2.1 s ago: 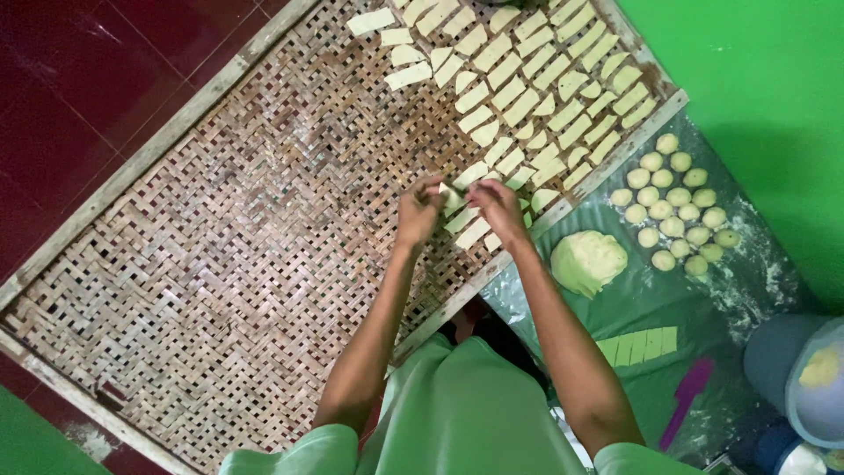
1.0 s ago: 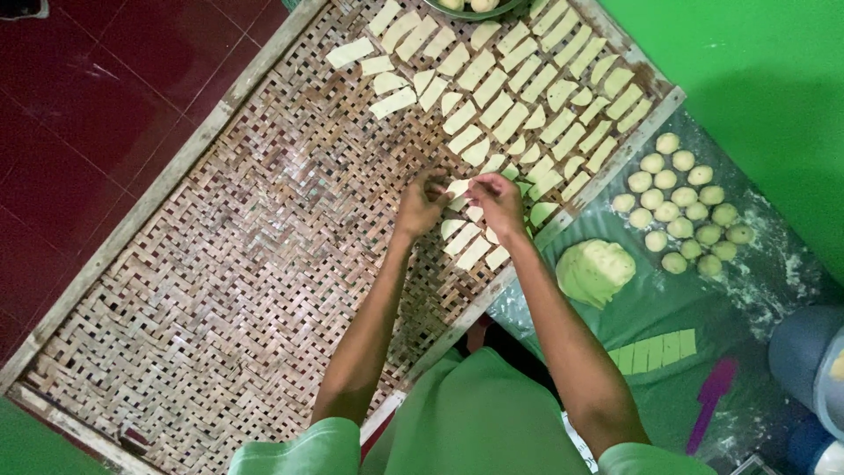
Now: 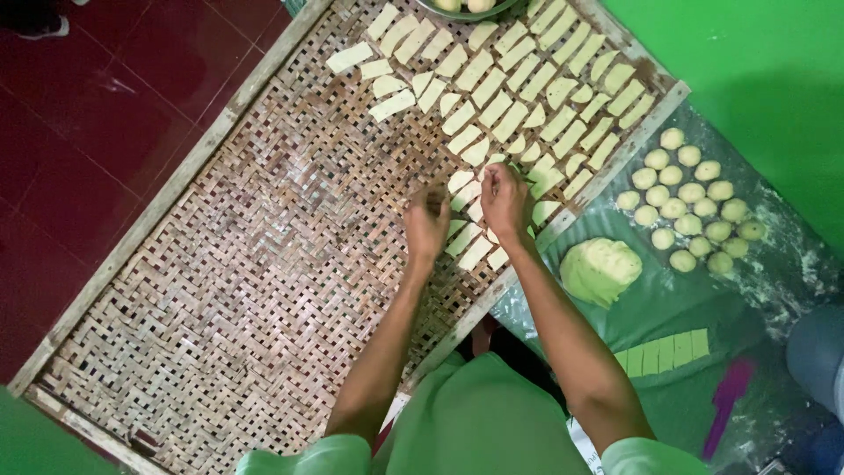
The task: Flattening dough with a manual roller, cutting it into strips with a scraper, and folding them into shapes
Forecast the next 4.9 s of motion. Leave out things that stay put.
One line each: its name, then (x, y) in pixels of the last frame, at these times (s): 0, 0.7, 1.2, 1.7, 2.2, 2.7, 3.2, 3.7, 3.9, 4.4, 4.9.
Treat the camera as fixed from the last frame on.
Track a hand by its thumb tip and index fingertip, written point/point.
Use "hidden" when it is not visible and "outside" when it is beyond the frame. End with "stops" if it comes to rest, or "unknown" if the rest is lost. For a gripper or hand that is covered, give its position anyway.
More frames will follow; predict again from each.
dough strip: (621, 362) (621, 362) (621, 362) (621, 362) (631, 350) (644, 359) (661, 376) (583, 369) (542, 371) hidden hidden
dough strip: (700, 343) (700, 343) (700, 343) (700, 343) (753, 343) (758, 370) (736, 390) (621, 372) (557, 355) (485, 296) (481, 278)
left hand: (449, 203)/(443, 189) (592, 337)/(597, 326) (636, 368)/(637, 342) (633, 357)/(634, 337) (632, 353)/(630, 345) (644, 361)/(643, 357) (655, 373)/(657, 365) (584, 353)/(588, 346) (542, 346)/(548, 326) (480, 311)/(473, 300) (474, 288)/(469, 286)
right hand: (489, 173)/(487, 173) (638, 332)/(640, 327) (702, 346)/(707, 340) (709, 338)/(712, 339) (754, 335)/(754, 330) (763, 363)/(759, 356) (738, 375)/(736, 368) (621, 365)/(614, 350) (563, 356)/(552, 336) (498, 292)/(493, 276) (490, 274)/(491, 266)

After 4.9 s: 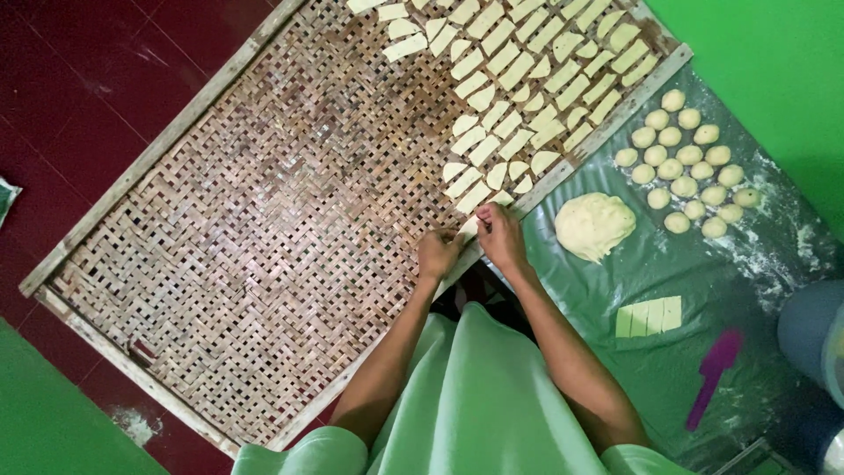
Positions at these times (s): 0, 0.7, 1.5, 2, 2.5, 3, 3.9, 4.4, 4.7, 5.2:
dough strip: hidden (443, 204) (430, 160) (426, 153) (443, 123) (442, 125) (415, 105) stops
dough strip: (673, 313) (673, 313) (673, 313) (673, 313) (673, 313) (673, 313) (673, 313) (673, 313) (673, 313) (644, 296)
dough strip: (470, 228) (451, 223) stops
left hand: (462, 238)/(458, 238) (446, 200)/(441, 188) (422, 165)/(427, 130) (422, 165)/(422, 159) (434, 129)/(431, 127) (429, 130)/(424, 132) (579, 292)/(577, 289) (599, 324)/(602, 302) (610, 318)/(614, 301) (609, 305)/(605, 300)
right hand: (478, 225)/(479, 216) (454, 203)/(454, 199) (422, 160)/(426, 153) (430, 142)/(428, 133) (450, 114)/(454, 109) (452, 115)/(454, 110) (634, 293)/(637, 286) (658, 319)/(665, 314) (660, 318)/(666, 319) (651, 311)/(654, 311)

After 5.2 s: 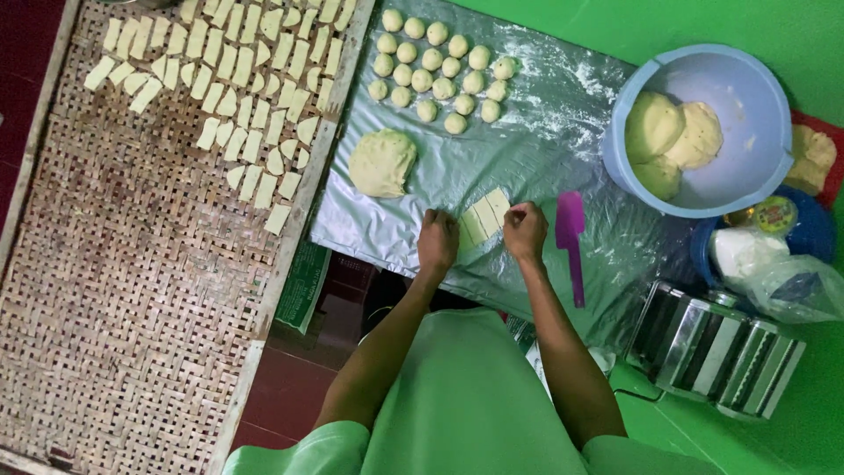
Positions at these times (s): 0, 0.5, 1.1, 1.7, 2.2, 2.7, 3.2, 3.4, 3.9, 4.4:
dough strip: (463, 234) (464, 235) (420, 229) (301, 233) (222, 207) (222, 206) (168, 150) (173, 127) (168, 102) (176, 109)
dough strip: (498, 205) (500, 196) (443, 216) (294, 210) (203, 178) (197, 176) (196, 165) stops
left hand: (456, 227)/(452, 224) (458, 229)/(455, 228) (420, 212)/(424, 210) (293, 222)/(296, 218) (206, 193)/(212, 194) (197, 191)/(209, 193) (129, 141)/(133, 133) (124, 122)/(126, 118) (127, 102)/(103, 96) (127, 109)/(110, 107)
right hand: (508, 216)/(511, 213) (511, 191)/(514, 188) (446, 210)/(443, 202) (304, 208)/(296, 197) (216, 172)/(208, 159) (214, 167)/(204, 160) (148, 148)/(156, 147) (158, 123)/(161, 122) (152, 85)/(152, 81) (160, 89)/(163, 86)

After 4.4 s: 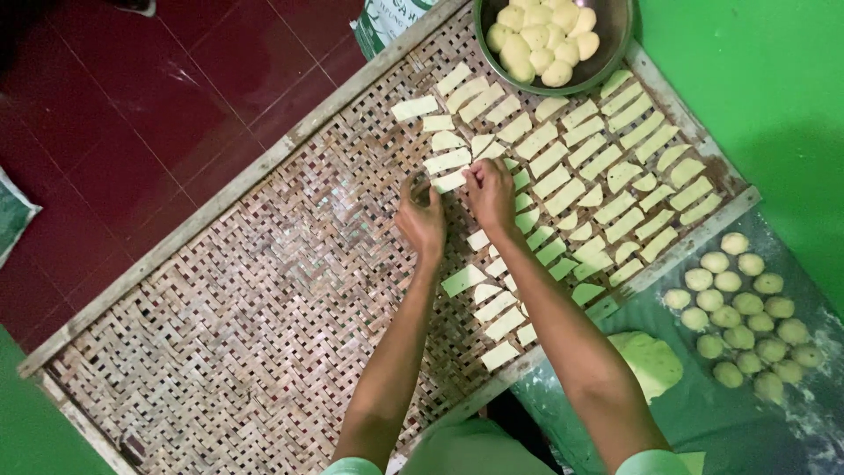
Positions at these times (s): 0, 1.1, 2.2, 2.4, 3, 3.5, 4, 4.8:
dough strip: (450, 181) (431, 150) stops
dough strip: (692, 463) hidden (714, 462) outside (611, 404) (447, 247) (436, 177) (437, 173)
left hand: (434, 189)/(416, 175) (649, 429)/(653, 413) (675, 466)/(693, 448) (680, 468)/(695, 448) (597, 406)/(598, 402) (441, 255)/(430, 238) (424, 185)/(416, 173) (420, 186)/(410, 176)
right hand: (466, 173)/(473, 173) (685, 422)/(685, 416) (731, 467)/(738, 469) outside (648, 414)/(640, 397) (464, 244)/(464, 237) (457, 170)/(454, 164) (462, 162)/(458, 155)

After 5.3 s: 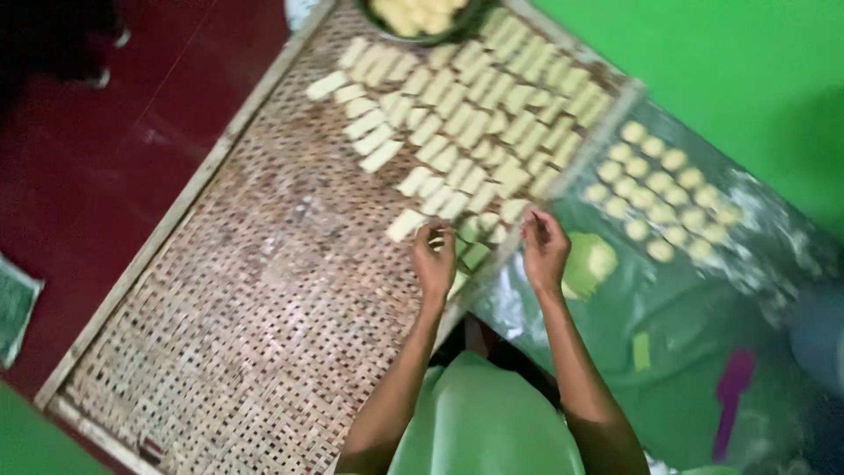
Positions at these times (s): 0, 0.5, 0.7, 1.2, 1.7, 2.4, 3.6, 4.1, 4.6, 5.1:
dough strip: (641, 351) (641, 351) (641, 351) (636, 339) (648, 360) (450, 262) (389, 176) stops
left hand: (448, 231)/(446, 226) (602, 345)/(601, 333) (621, 361)/(617, 345) (628, 367)/(623, 352) (618, 354)/(608, 348) (446, 265)/(437, 249) (379, 190)/(369, 185) (402, 251)/(400, 246) (513, 324)/(515, 310) (571, 310)/(579, 280)
right hand: (529, 219)/(530, 213) (645, 347)/(651, 342) (638, 351)/(645, 345) (642, 354)/(645, 351) (653, 364)/(661, 356) (466, 266)/(463, 258) (400, 167)/(402, 163) (451, 197)/(450, 189) (546, 289)/(544, 278) (589, 316)/(587, 307)

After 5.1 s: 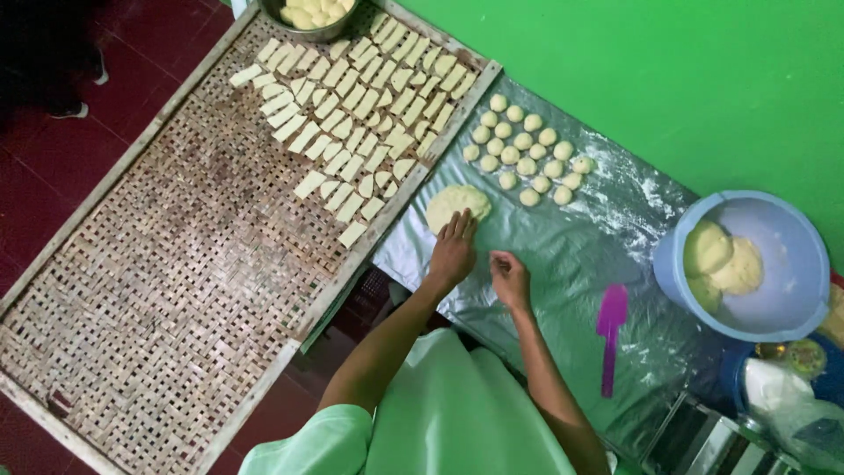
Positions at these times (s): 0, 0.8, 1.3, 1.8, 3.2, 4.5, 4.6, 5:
small dough ball: (529, 197) (529, 197) (539, 196) (537, 219) (552, 302) (554, 302) (553, 304) (556, 313)
left hand: (470, 251)/(474, 221) (488, 266)/(485, 222) (490, 263)/(488, 219) (490, 260)/(487, 223) (564, 308)/(558, 314) (571, 315)/(563, 316) (570, 315)/(562, 317) (561, 313)/(554, 311)
right hand: (492, 262)/(491, 254) (543, 216)/(555, 203) (530, 203)/(549, 188) (530, 225)/(545, 213) (541, 315)/(545, 284) (539, 312)/(565, 270) (538, 313)/(547, 284) (539, 322)/(546, 295)

